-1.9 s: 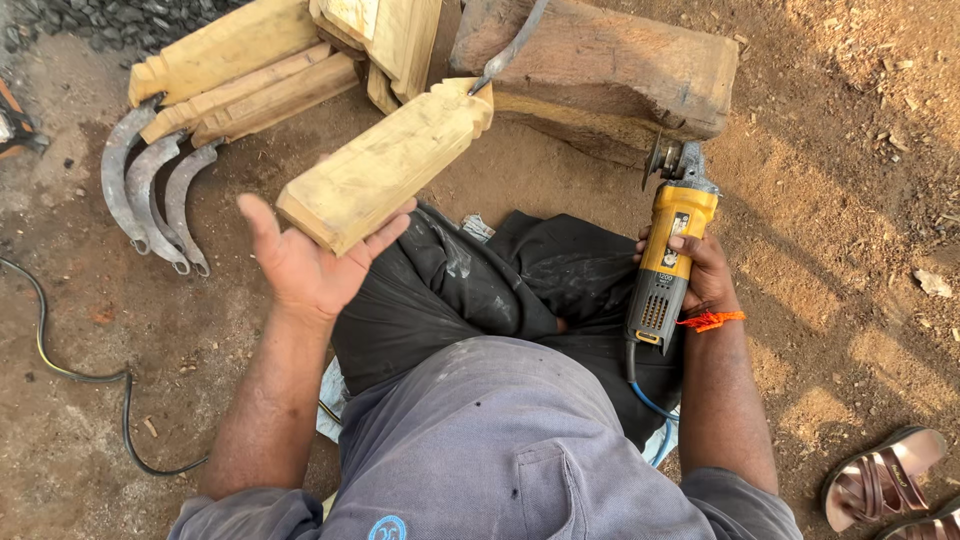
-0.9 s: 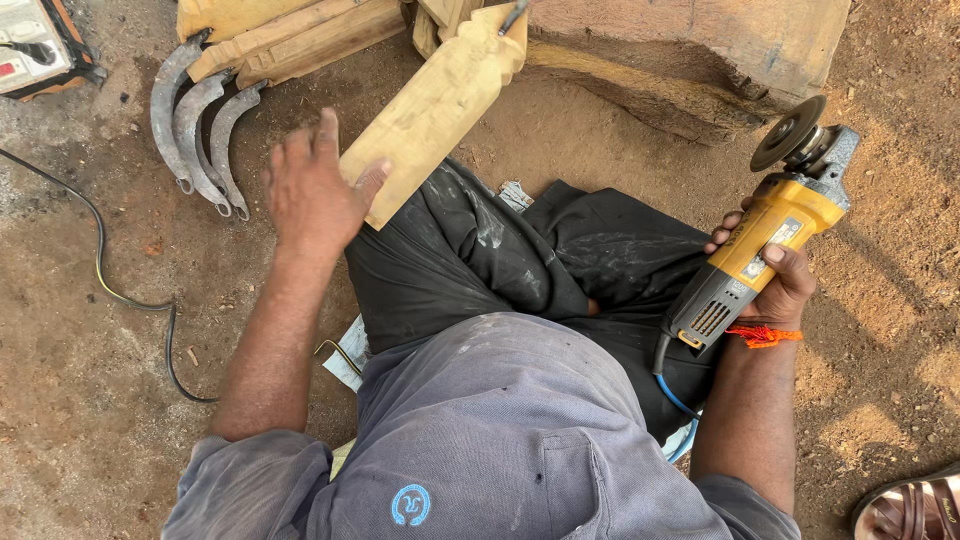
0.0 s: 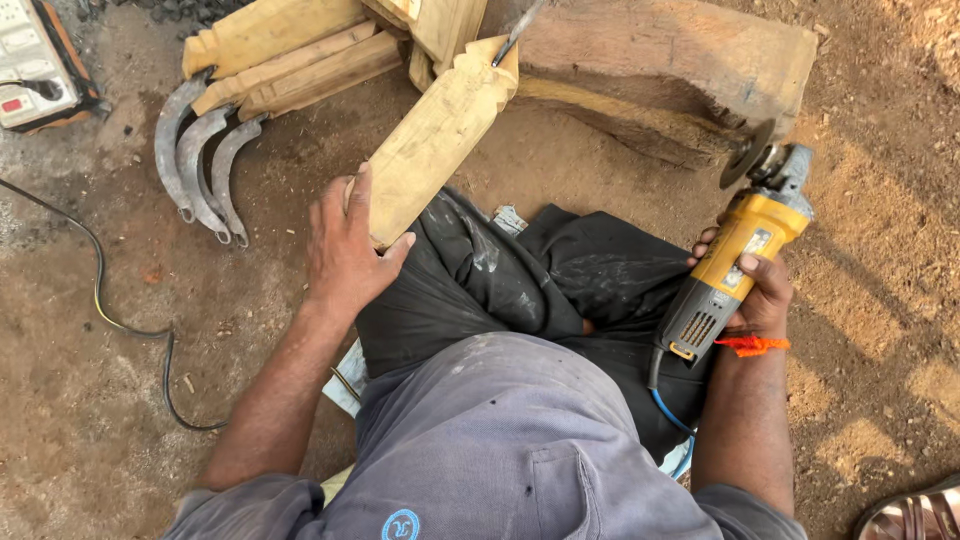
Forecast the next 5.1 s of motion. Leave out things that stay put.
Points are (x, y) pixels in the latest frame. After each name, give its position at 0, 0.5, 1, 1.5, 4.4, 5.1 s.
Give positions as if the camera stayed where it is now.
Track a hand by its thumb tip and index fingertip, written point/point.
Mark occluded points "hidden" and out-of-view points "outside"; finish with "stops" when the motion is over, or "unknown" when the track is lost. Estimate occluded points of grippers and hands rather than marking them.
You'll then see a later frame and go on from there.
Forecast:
wooden board with curved metal blade: (446, 127) outside (368, 18) (376, 24) outside outside
yellow angle grinder: (741, 252) (686, 204) (592, 72) (586, 75) (652, 72) (648, 73)
left hand: (413, 239)/(364, 156) outside (341, 38)/outside (361, 56)/(320, 4) outside outside
right hand: (746, 257)/(725, 216) (670, 222)/(669, 184) (576, 98)/(580, 50) (574, 99)/(575, 60) (632, 96)/(649, 41) (630, 94)/(646, 43)

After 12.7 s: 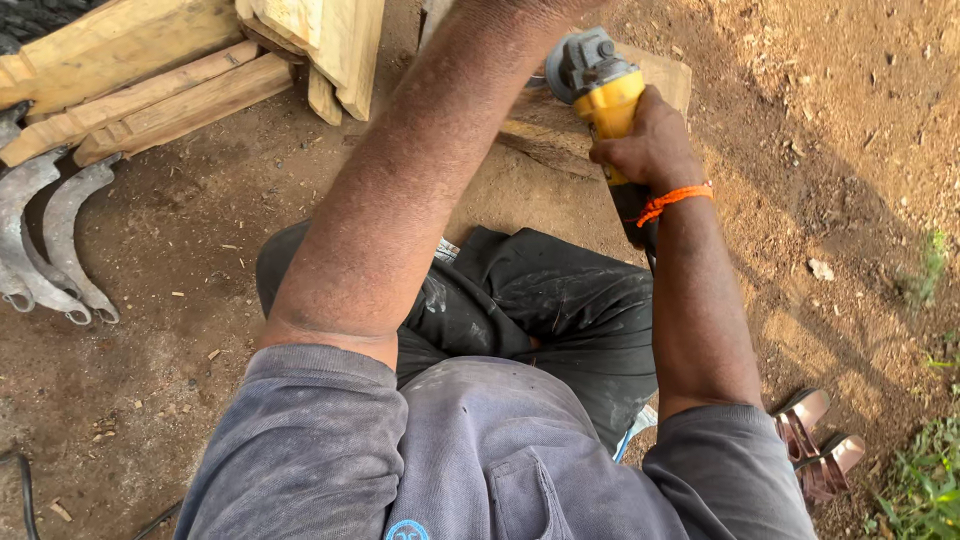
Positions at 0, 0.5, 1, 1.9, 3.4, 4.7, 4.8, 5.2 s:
wooden board with curved metal blade: hidden hidden (376, 32) (487, 294) (504, 261) (496, 239) (492, 239) (492, 250)
yellow angle grinder: (615, 123) (651, 113) (709, 286) (729, 305) (685, 289) (642, 270) (662, 266) (698, 191)
right hand: (598, 153)/(635, 111) (631, 146)/(662, 110) (720, 285)/(697, 253) (739, 313)/(710, 267) (681, 296)/(671, 260) (626, 283)/(644, 247) (644, 278)/(664, 244) (672, 207)/(718, 180)

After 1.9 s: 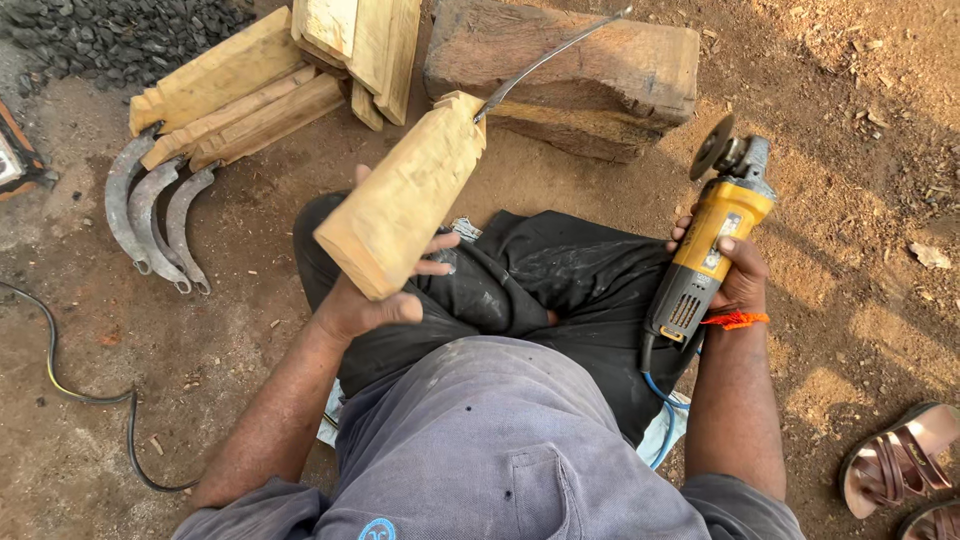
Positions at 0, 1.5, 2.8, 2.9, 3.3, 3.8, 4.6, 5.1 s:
wooden board with curved metal blade: (417, 180) (494, 215) (487, 196) (483, 195) (483, 205) (492, 211) stops
yellow angle grinder: (715, 240) (669, 228) (628, 216) (647, 210) (686, 139) (660, 123) (647, 104) (654, 99)
left hand: (418, 312)/(363, 171) (498, 181)/(516, 194) (493, 175)/(499, 181) (494, 178)/(488, 174) (503, 184)/(483, 169) (508, 181)/(489, 169) (506, 170)/(497, 174) (504, 169)/(498, 175)
right hand: (722, 243)/(697, 206) (662, 233)/(657, 204) (611, 229)/(630, 195) (628, 222)/(650, 189) (660, 156)/(708, 127) (638, 148)/(686, 112) (633, 138)/(674, 102) (625, 131)/(674, 93)

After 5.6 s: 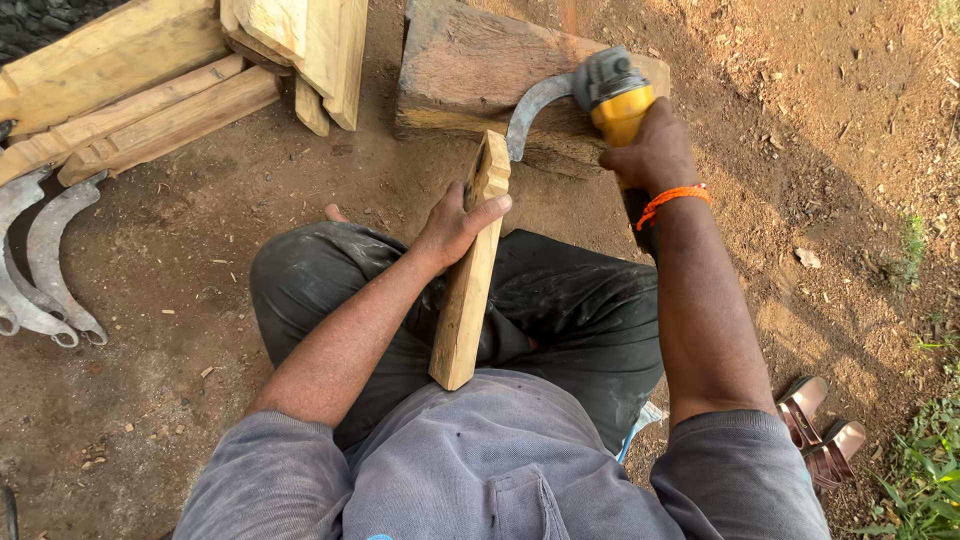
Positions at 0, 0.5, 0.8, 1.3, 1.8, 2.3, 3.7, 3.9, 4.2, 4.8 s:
wooden board with curved metal blade: (478, 239) (474, 236) (465, 237) (463, 233) (457, 228) (463, 232) (467, 232) (466, 235) (471, 235) (473, 234)
yellow angle grinder: (626, 126) (603, 137) (623, 131) (586, 155) (579, 152) (576, 157) (573, 126) (636, 111) (617, 119) (663, 127)
left hand: (502, 201)/(481, 193) (495, 201)/(485, 195) (486, 199)/(482, 191) (483, 194)/(482, 190) (479, 195)/(482, 189) (484, 190)/(483, 181) (489, 201)/(482, 185) (491, 200)/(478, 184) stops
right hand: (609, 163)/(650, 122) (593, 175)/(632, 129) (605, 165)/(647, 122) (579, 191)/(609, 130) (572, 202)/(600, 146) (572, 193)/(600, 133) (573, 164)/(595, 113) (618, 148)/(650, 108) (606, 160)/(636, 114) (645, 160)/(674, 126)

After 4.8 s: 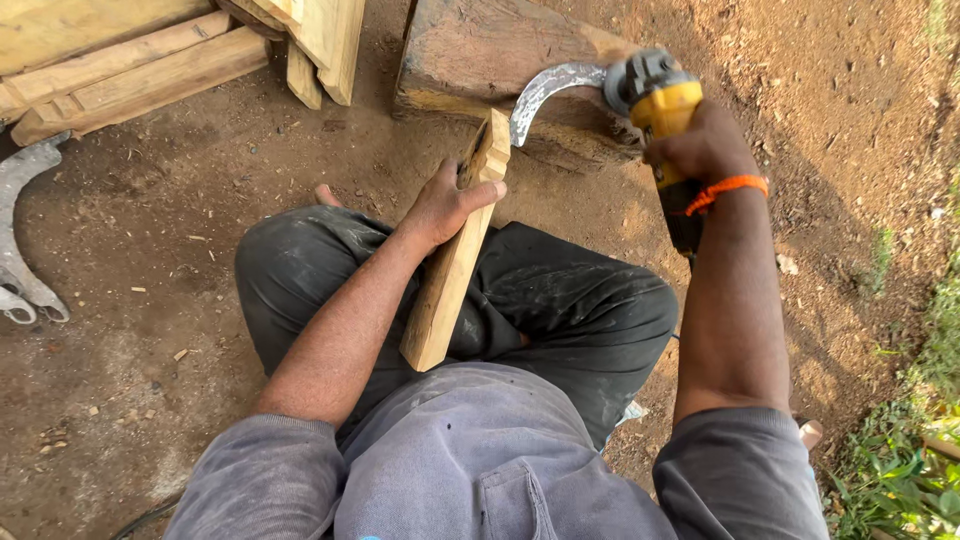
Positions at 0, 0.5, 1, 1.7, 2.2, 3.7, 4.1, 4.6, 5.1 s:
yellow angle grinder: (667, 127) (644, 112) (667, 116) (706, 148) (683, 134) (608, 124) (574, 140) (570, 170) (637, 121)
right hand: (647, 160)/(677, 127) (628, 148)/(654, 111) (649, 146)/(673, 115) (685, 177)/(720, 147) (662, 162)/(697, 131) (594, 161)/(634, 114) (563, 178)/(597, 118) (556, 212)/(594, 156) (608, 154)/(651, 118)

